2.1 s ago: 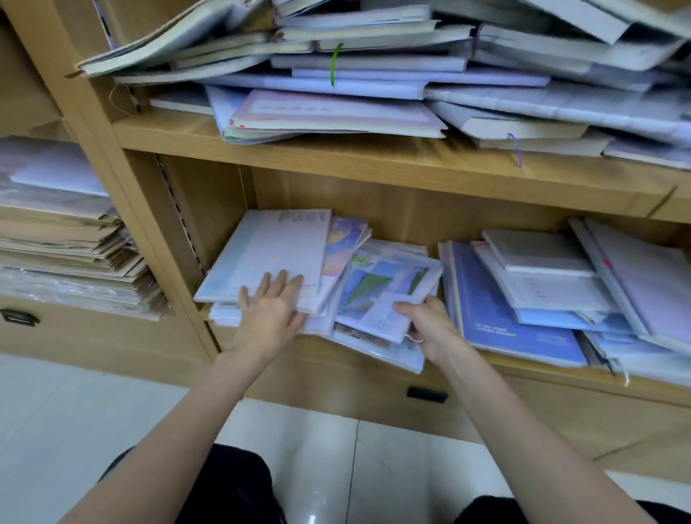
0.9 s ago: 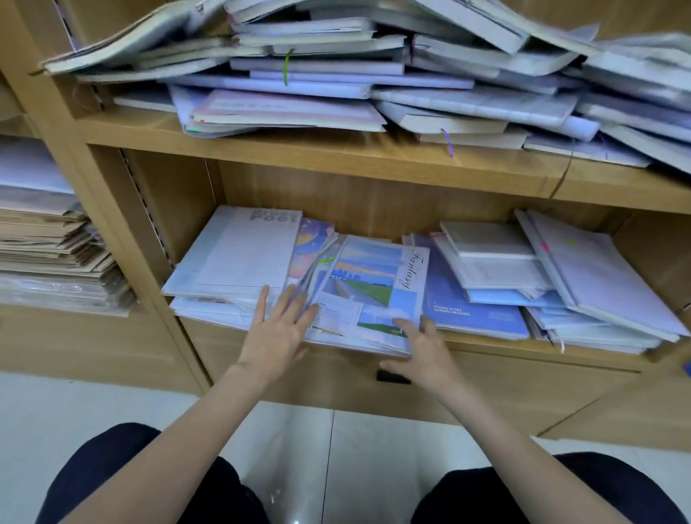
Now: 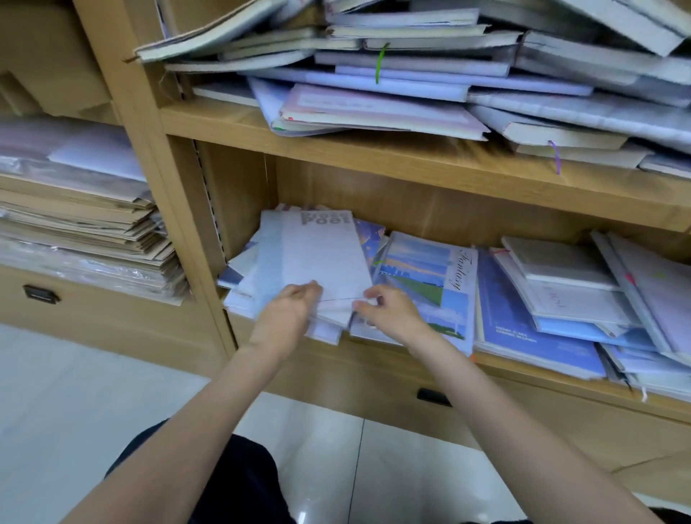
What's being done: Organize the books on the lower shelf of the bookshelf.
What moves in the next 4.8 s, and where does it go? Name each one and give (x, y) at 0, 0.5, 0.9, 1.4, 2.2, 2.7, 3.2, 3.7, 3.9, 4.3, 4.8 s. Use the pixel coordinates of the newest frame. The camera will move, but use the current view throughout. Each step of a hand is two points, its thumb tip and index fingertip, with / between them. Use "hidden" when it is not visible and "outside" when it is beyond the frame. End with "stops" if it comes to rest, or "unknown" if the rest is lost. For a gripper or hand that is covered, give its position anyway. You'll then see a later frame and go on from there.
white notebook with pale blue stripe: (313, 259) (376, 252) (425, 286) (423, 282) hidden hidden hidden hidden hidden hidden hidden
hot-air balloon notebook: (369, 240) (369, 240) (319, 266) (317, 267) (430, 274) (427, 279) (433, 280) (444, 281) (449, 284) stops
plaid notebook with pink sticker: hidden hidden (252, 258) (252, 258) (304, 253) (296, 252) (295, 240) (294, 240) (306, 203) (300, 203) (291, 241)
small blue notebook with green ribbon: hidden hidden hidden hidden hidden hidden hidden hidden (319, 256) (320, 251) (347, 312)
left hand: (310, 311)/(317, 274) (338, 311)/(330, 266) (330, 320)/(321, 284) (271, 301)/(264, 292) (321, 313)/(325, 277) (333, 344)/(321, 279) (321, 281)/(330, 260) (290, 308)/(326, 277) (281, 230)/(290, 200) (280, 227)/(289, 200) (297, 286)/(325, 256)
right hand: (353, 300)/(365, 293) (427, 273)/(425, 270) (458, 322)/(485, 293) (334, 317)/(315, 279) (452, 315)/(441, 296) (363, 344)/(360, 284) (386, 354)/(372, 311) (363, 326)/(372, 308) (332, 286)/(340, 265) (342, 274)/(337, 267) (422, 308)/(409, 303)

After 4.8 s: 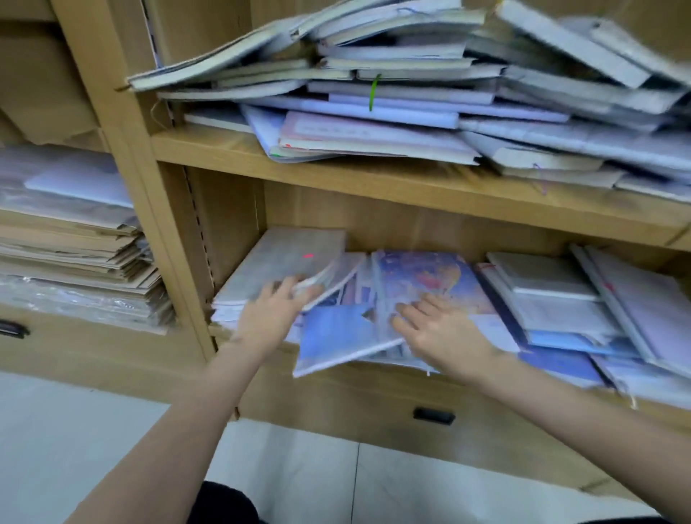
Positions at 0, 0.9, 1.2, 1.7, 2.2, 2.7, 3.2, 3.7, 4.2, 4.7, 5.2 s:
hot-air balloon notebook: (437, 292) (437, 292) (437, 292) (437, 292) (437, 292) (437, 292) (439, 302) (373, 290) (375, 287) (408, 296) (430, 300)
plaid notebook with pink sticker: (286, 265) (363, 269) (363, 269) (290, 270) (288, 267) (291, 268) (285, 272) stops
small blue notebook with green ribbon: (345, 335) outside outside hidden hidden hidden hidden hidden hidden hidden hidden
lavender notebooks with yellow sticker: (639, 305) (639, 305) (639, 305) (639, 305) (639, 305) (639, 305) (639, 305) (639, 305) (639, 305) (639, 305) (671, 317)
left hand: (292, 309)/(320, 278) (362, 118)/(365, 104) (314, 198)/(331, 153) (281, 349)/(292, 296) (286, 329)/(285, 295) (298, 325)/(298, 280) (386, 364)/(400, 310) (357, 346)/(361, 290) (377, 340)/(356, 294) (395, 347)/(388, 321) (479, 354)/(482, 318)
right hand: (421, 328)/(408, 323) outside outside (333, 329)/(342, 311) (340, 316)/(337, 293) (362, 301)/(357, 281) (454, 327)/(472, 306) (409, 338)/(419, 314) (423, 311)/(438, 290) (467, 310)/(458, 295) (627, 371)/(652, 326)

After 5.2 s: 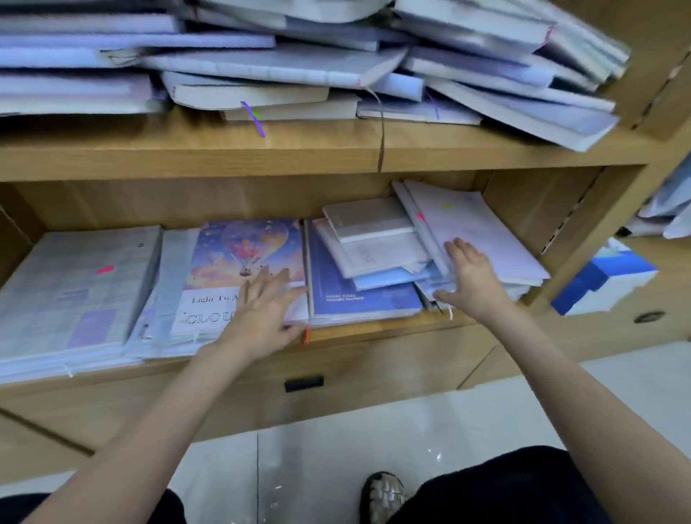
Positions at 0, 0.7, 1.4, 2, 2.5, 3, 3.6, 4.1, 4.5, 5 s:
hot-air balloon notebook: (243, 276) (227, 274) hidden hidden hidden hidden hidden hidden hidden hidden
lavender notebooks with yellow sticker: (470, 229) (272, 215) (215, 271) stops
Free Verse notebook with pink stripe: (378, 253) (378, 253) (378, 253) (417, 238) (405, 263) (431, 251) (308, 263) (11, 295) outside (74, 306)
grey notebook with red ribbon: (367, 218) (367, 218) (367, 218) (375, 218) (353, 254) (349, 254) (332, 258) (313, 262) (313, 262) (335, 265)
left hand: (304, 316)/(305, 278) (187, 313)/(164, 287) (175, 337)/(155, 283) (266, 312)/(266, 279) (337, 314)/(337, 288) (341, 325)/(360, 279) (243, 307)/(228, 259) outside (129, 309)/(147, 289) (284, 302)/(287, 277)
right hand: (436, 288)/(450, 243) (286, 240)/(266, 219) (248, 332)/(256, 275) (345, 255)/(333, 234) (440, 302)/(441, 278) (472, 243)/(465, 235) (383, 264)/(369, 264) (118, 300)/(124, 284) (291, 262)/(281, 256) (360, 281)/(362, 282)

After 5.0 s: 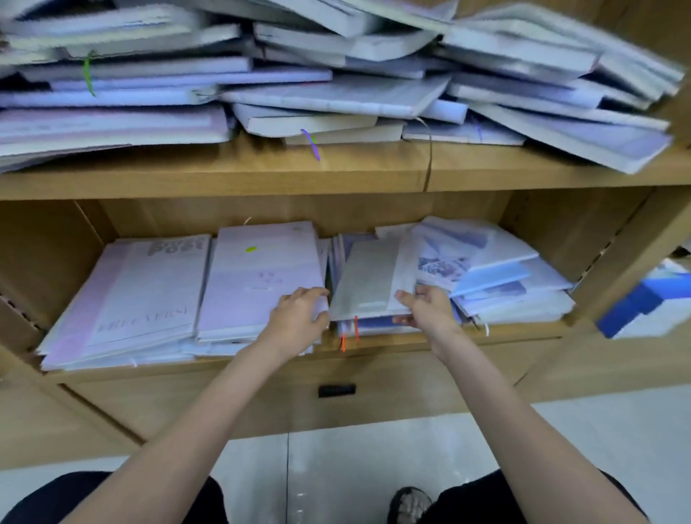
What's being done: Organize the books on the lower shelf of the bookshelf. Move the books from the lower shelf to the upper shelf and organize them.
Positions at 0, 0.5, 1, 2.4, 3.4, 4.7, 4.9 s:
grey notebook with red ribbon: (376, 277) (451, 247) (429, 280) outside outside outside outside
left hand: (325, 309)/(327, 286) (340, 309)/(347, 285) (345, 313)/(359, 289) outside (378, 7)/(377, 14) outside outside
right hand: (397, 293)/(398, 294) (450, 271)/(460, 286) (441, 316)/(453, 309) outside outside outside outside/(625, 36)

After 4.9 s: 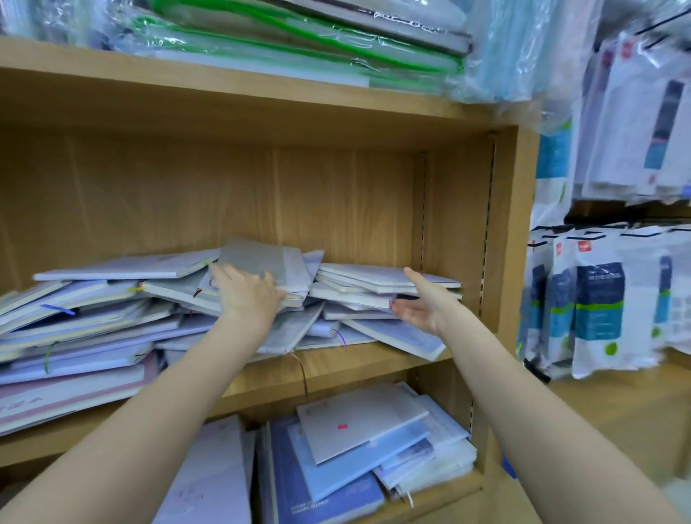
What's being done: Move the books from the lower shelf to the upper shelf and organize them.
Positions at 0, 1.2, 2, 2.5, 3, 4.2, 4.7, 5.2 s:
grey notebook with red ribbon: (265, 268) (281, 275) stops
blue Ferris wheel notebook: (383, 277) (388, 402) outside outside outside stops
blue Ferris wheel notebook paired with a white one: (362, 448) (362, 448) (362, 448) (362, 448) (362, 448) (347, 485) (331, 465) (332, 494)
left hand: (281, 281)/(261, 271) (366, 470)/(361, 428) outside outside outside/(86, 516) outside/(287, 500) (290, 510)/(308, 472) outside
right hand: (400, 269)/(402, 284) (469, 464)/(448, 381) outside/(290, 462) outside/(87, 504) (205, 485)/(211, 456) outside/(364, 492) (397, 453)/(410, 407) outside/(357, 511)

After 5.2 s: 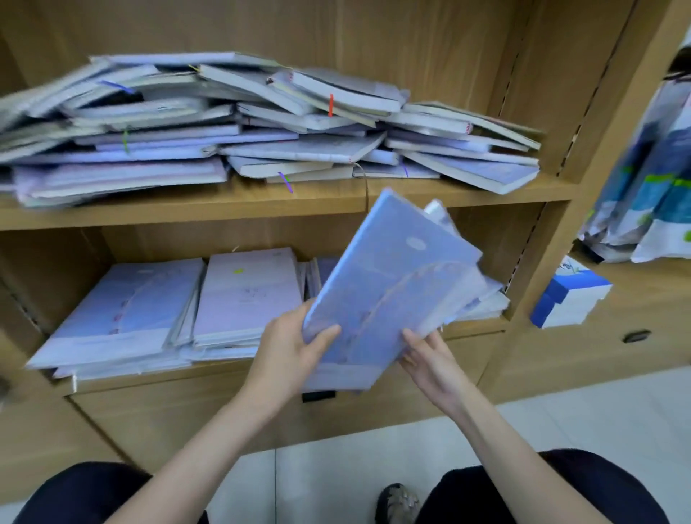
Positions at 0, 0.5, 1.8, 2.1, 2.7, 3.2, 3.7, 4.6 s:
grey notebook with red ribbon: (348, 89) (348, 89) (348, 89) (348, 89) (348, 89) (348, 89) (348, 89) (319, 69)
blue Ferris wheel notebook paired with a white one: (383, 292) (367, 330) (352, 286) stops
small blue photo-collage notebook: (457, 285) (457, 285) (444, 268) (462, 238) (425, 279) (525, 6) (497, 99) (431, 72)
left hand: (342, 328)/(336, 304) (322, 326)/(313, 317) (342, 328)/(351, 306) (365, 316)/(358, 301) (396, 313)/(399, 305) (396, 72)/(408, 46) (457, 100)/(457, 77) (399, 86)/(390, 69)
right hand: (398, 337)/(398, 316) (398, 309)/(405, 291) (433, 280)/(442, 277) (489, 247)/(488, 247) (496, 291)/(481, 270) (587, 30)/(578, 27) (540, 87)/(548, 90) (461, 75)/(462, 58)

